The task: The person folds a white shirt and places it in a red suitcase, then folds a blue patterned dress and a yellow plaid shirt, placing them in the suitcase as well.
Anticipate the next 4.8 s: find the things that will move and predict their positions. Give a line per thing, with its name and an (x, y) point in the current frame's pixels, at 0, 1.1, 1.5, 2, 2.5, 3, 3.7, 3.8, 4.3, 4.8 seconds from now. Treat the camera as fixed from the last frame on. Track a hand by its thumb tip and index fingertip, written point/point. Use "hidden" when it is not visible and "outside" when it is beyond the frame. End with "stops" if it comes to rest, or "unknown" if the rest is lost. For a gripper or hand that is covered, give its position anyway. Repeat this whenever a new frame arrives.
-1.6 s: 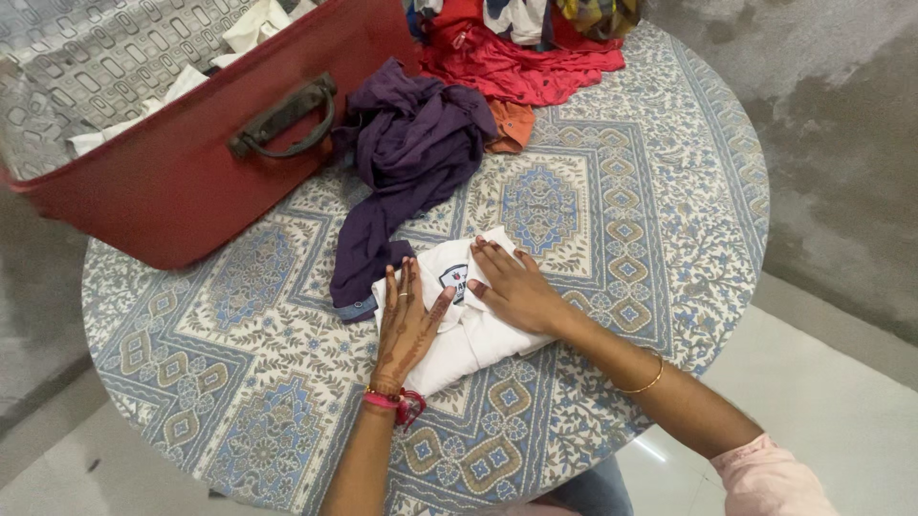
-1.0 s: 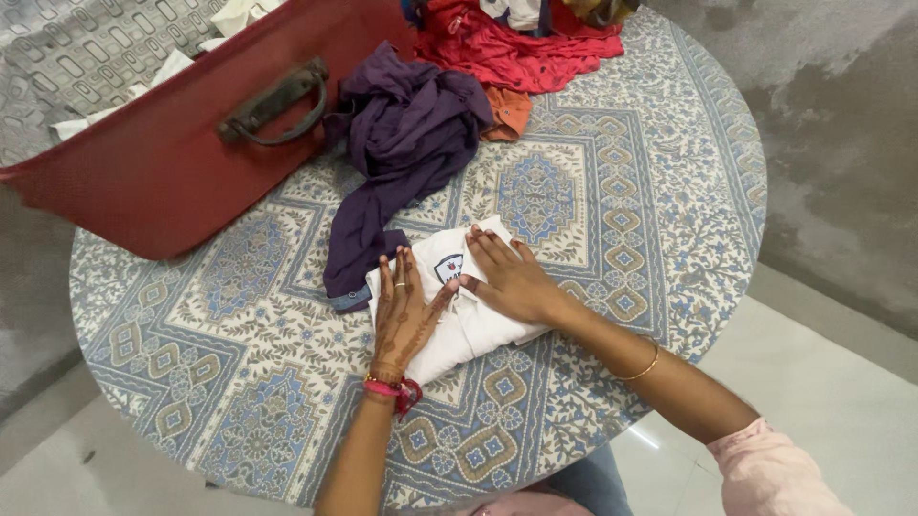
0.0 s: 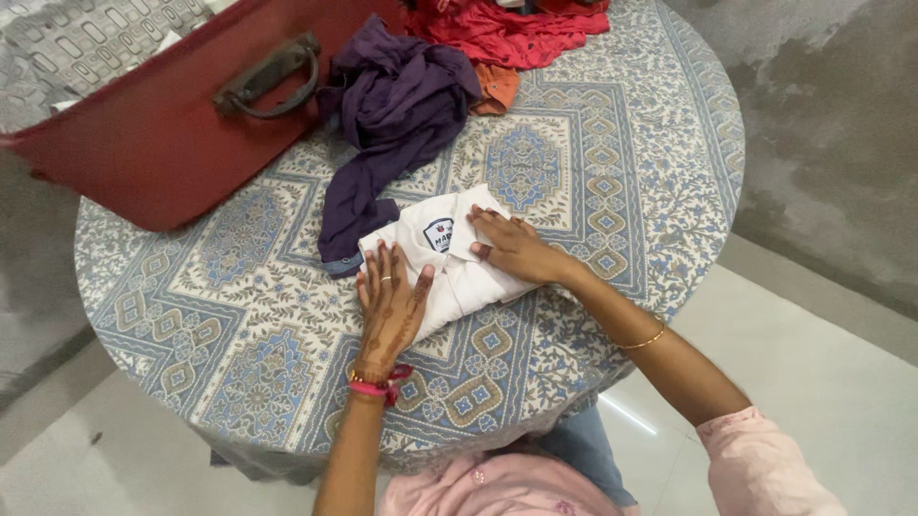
white collared shirt: (449, 264) (466, 277) (464, 273) (457, 272) (406, 175) outside (258, 7) (277, 22) (308, 50) (297, 43)
left hand: (430, 271)/(392, 245) (400, 285)/(408, 284) (406, 283)/(389, 273) (405, 298)/(386, 277) (348, 228)/(332, 212) outside (207, 33)/(194, 14) (234, 54)/(216, 31) (277, 102)/(262, 82) (299, 103)/(298, 84)
right hand: (475, 246)/(471, 214) (516, 239)/(515, 229) (514, 239)/(508, 212) (502, 238)/(498, 218) (458, 118)/(438, 110) outside (318, 3)/outside (337, 14)/(331, 1) (364, 31)/(363, 31) (342, 39)/(335, 43)

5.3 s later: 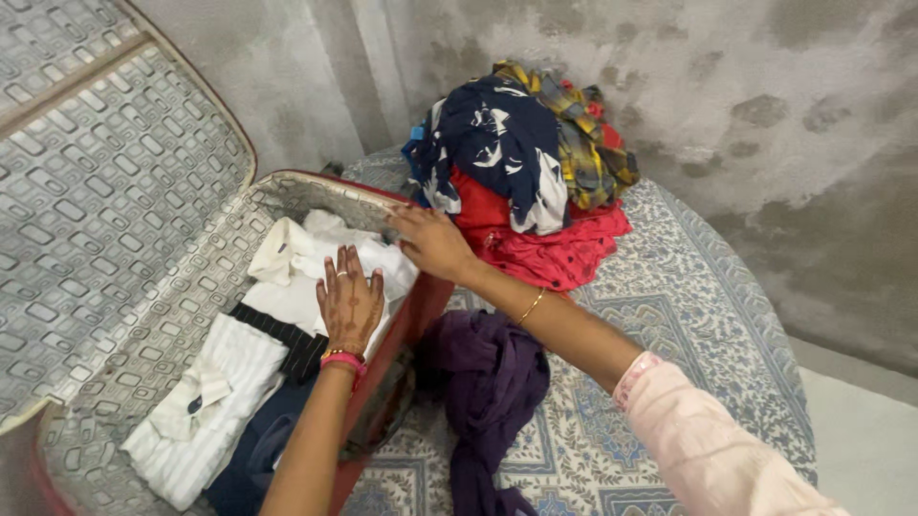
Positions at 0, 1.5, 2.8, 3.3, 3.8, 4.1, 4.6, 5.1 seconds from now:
navy dress with white floral pattern: (495, 143) (554, 333) (584, 447) (577, 464) (562, 429) (528, 387) (522, 463) (540, 488)
left hand: (378, 274)/(349, 249) (595, 424)/(607, 393) outside outside outside outside outside outside
right hand: (404, 248)/(390, 218) (631, 378)/(609, 366) (798, 437)/(775, 403) (755, 479)/(718, 434) (705, 428)/(701, 410) (671, 386)/(669, 374) (706, 457)/(695, 443) (760, 483)/(743, 471)

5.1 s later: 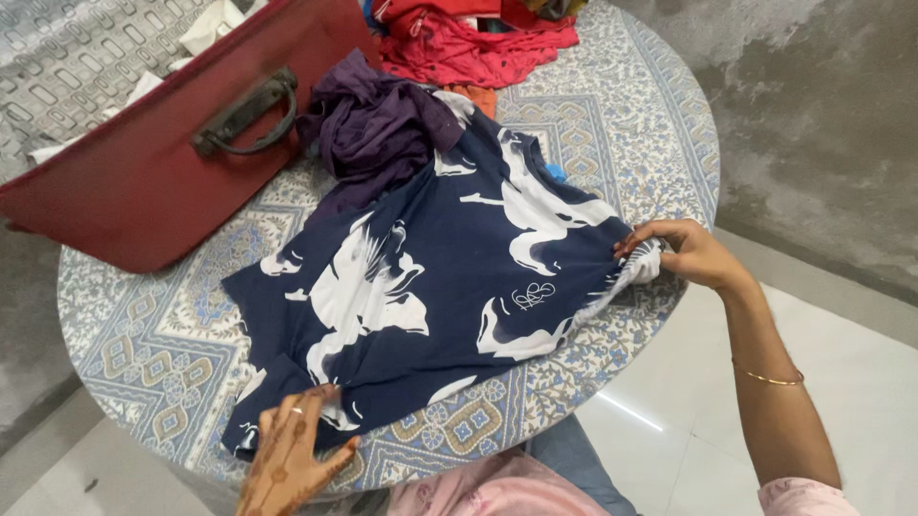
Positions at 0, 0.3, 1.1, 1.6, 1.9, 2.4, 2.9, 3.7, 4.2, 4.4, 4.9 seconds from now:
navy dress with white floral pattern: (430, 280) (433, 276) (405, 268) (417, 269) (414, 268) (410, 261) (431, 269) (442, 278) (453, 277) (450, 279) (459, 280)
left hand: (356, 441)/(335, 386) (344, 472)/(336, 441) (274, 355)/(262, 338) (350, 428)/(334, 377) (317, 442)/(316, 391) (283, 423)/(294, 386) (303, 450)/(327, 401) (359, 404)/(356, 364) (378, 403)/(362, 353) (376, 402)/(360, 352) (393, 338)/(380, 309)
right hand: (643, 266)/(625, 250) (670, 272)/(652, 264) (565, 177)/(578, 179) (570, 185)/(584, 187) (570, 174)/(575, 174) (623, 220)/(599, 189) (672, 208)/(651, 200) (617, 213)/(594, 191) (582, 234)/(585, 196) (577, 232)/(582, 198) (557, 186)/(534, 174)

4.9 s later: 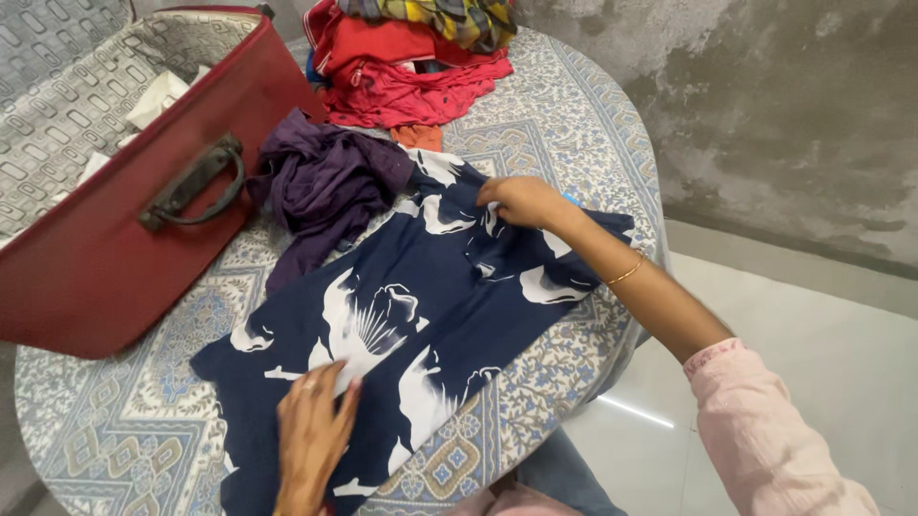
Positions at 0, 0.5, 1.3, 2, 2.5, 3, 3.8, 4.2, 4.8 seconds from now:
left hand: (357, 384)/(342, 357) (478, 249)/(459, 241) (315, 283)/(309, 278) (235, 336)/(219, 332) (219, 335)/(210, 337) (278, 443)/(268, 427) (272, 389)/(259, 376) (262, 389)/(255, 400) (249, 384)/(243, 386)
right hand: (503, 212)/(479, 204) (498, 206)/(490, 200) (478, 174)/(477, 168) (424, 130)/(425, 136) (451, 117)/(431, 106) (509, 211)/(506, 216) (504, 171)/(509, 169) (504, 165)/(513, 163) (536, 153)/(528, 148)

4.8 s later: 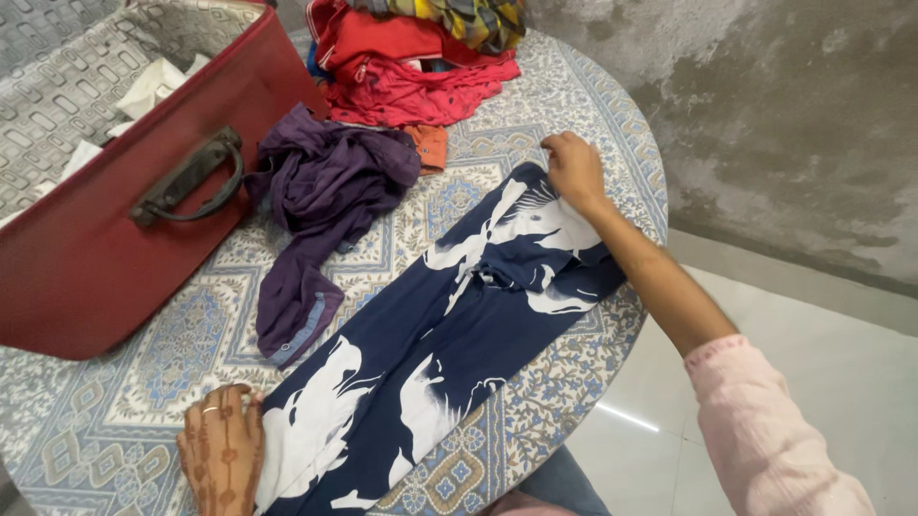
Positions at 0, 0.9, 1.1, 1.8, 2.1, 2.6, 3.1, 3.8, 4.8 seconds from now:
navy dress with white floral pattern: (435, 333) (446, 324) (431, 330) (431, 328) (425, 330) (420, 346) (452, 330) (447, 328) (481, 303)
left hand: (252, 394)/(245, 395) (460, 343)/(460, 312) (519, 297)/(522, 262) (520, 271)/(509, 267) (546, 303)/(535, 301) (423, 390)/(419, 382) (241, 440)/(216, 434) (231, 435)/(226, 421) (280, 314)/(270, 298)
right hand: (555, 153)/(547, 148) (567, 297)/(544, 276) (549, 276)/(541, 266) (590, 228)/(574, 217) (568, 230)/(566, 229) (453, 347)/(428, 330) (341, 499)/(306, 479) outside/(280, 489) (401, 385)/(375, 383)

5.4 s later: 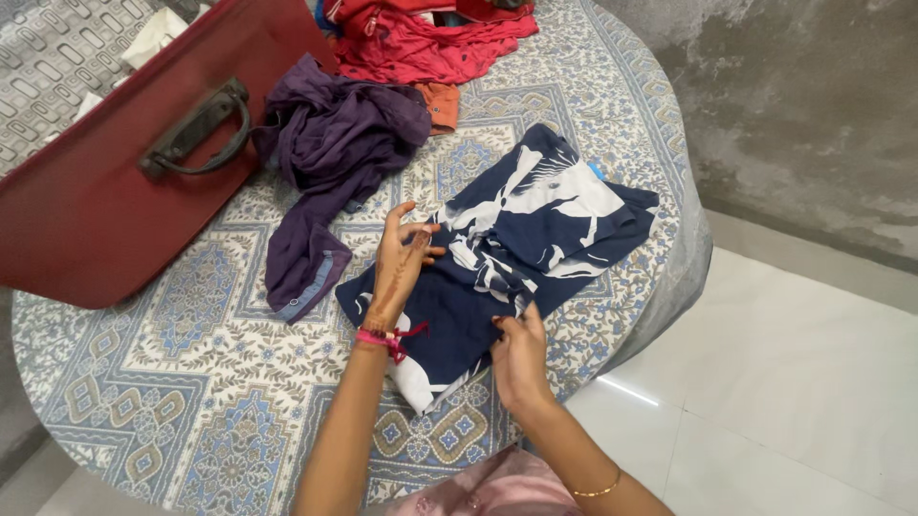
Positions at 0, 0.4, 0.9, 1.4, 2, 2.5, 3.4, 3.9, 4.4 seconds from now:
navy dress with white floral pattern: (502, 258) (500, 263) (503, 266) (500, 264) (501, 266) (509, 261) (517, 242) (558, 221) (545, 218)
left hand: (424, 226)/(411, 205) (425, 271)/(444, 255) (453, 237)/(447, 236) (444, 236)/(443, 231) (458, 287)/(460, 250) (384, 298)/(367, 263) (371, 210)/(375, 198) (517, 122)/(522, 118) (572, 179)/(578, 145)
right hand: (499, 321)/(501, 292) (466, 319)/(454, 297) (459, 342)/(458, 300) (457, 343)/(458, 301) (458, 343)/(474, 293) (421, 391)/(441, 329) (474, 302)/(461, 294) (628, 193)/(620, 185) (597, 202)/(605, 169)

